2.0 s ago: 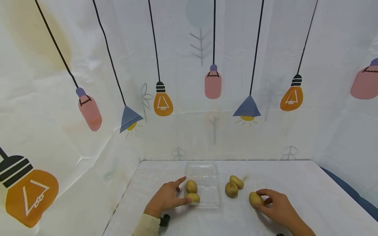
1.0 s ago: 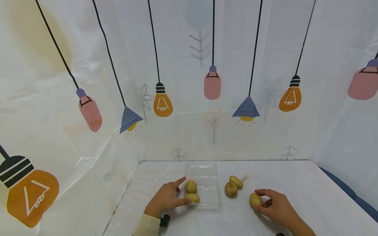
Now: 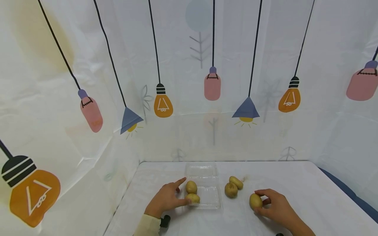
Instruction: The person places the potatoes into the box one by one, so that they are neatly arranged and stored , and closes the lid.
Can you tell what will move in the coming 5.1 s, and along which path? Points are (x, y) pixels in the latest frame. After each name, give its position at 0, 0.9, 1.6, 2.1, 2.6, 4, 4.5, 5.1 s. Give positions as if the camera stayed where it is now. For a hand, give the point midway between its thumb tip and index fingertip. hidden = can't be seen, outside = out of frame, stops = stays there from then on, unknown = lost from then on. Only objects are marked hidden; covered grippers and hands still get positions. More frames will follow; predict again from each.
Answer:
oval yellow potato: (256, 201) (255, 202) (249, 197) (239, 191) (226, 188) (206, 195) stops
right hand: (257, 206) (255, 205) (248, 199) (239, 194) (225, 193) (206, 200) stops

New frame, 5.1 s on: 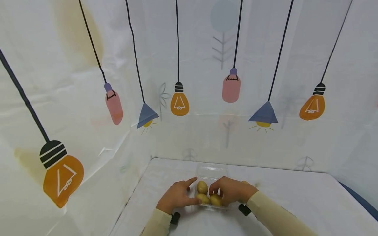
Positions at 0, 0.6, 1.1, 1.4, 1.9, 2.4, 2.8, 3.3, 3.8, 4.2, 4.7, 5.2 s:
right hand: (218, 204) (219, 204) (219, 204) (220, 204) (223, 193) (242, 191) (248, 196) stops

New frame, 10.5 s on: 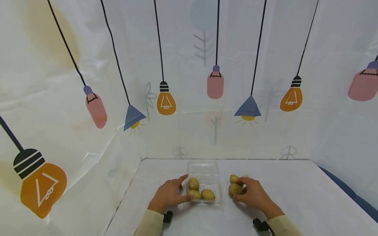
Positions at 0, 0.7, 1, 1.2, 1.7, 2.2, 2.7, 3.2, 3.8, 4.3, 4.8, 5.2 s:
round brownish potato: (235, 190) (232, 181) (225, 179) (220, 179) (210, 180) (206, 181) (205, 181) (204, 181) (203, 182) stops
right hand: (236, 194) (233, 184) (226, 182) (222, 182) (210, 184) (208, 184) (206, 184) (205, 184) (205, 184) (206, 186) (212, 182) (233, 183)

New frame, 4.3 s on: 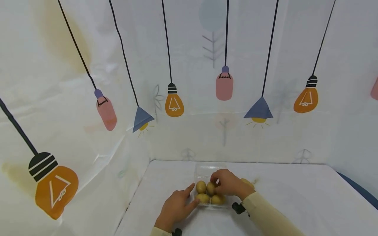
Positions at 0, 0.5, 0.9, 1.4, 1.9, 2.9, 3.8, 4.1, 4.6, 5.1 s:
right hand: (214, 190) (221, 185) (242, 187) (251, 189) (251, 187) (251, 190) (250, 192) stops

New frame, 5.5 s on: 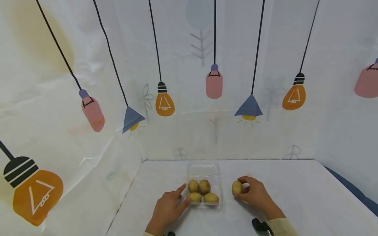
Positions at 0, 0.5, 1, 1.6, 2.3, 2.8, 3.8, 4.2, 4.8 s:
elongated yellow potato: (237, 189) (234, 187) (225, 180) (213, 184) (212, 185) stops
right hand: (238, 191) (235, 189) (225, 183) (212, 188) (212, 189) (213, 189) (215, 190) (217, 178) (223, 171)

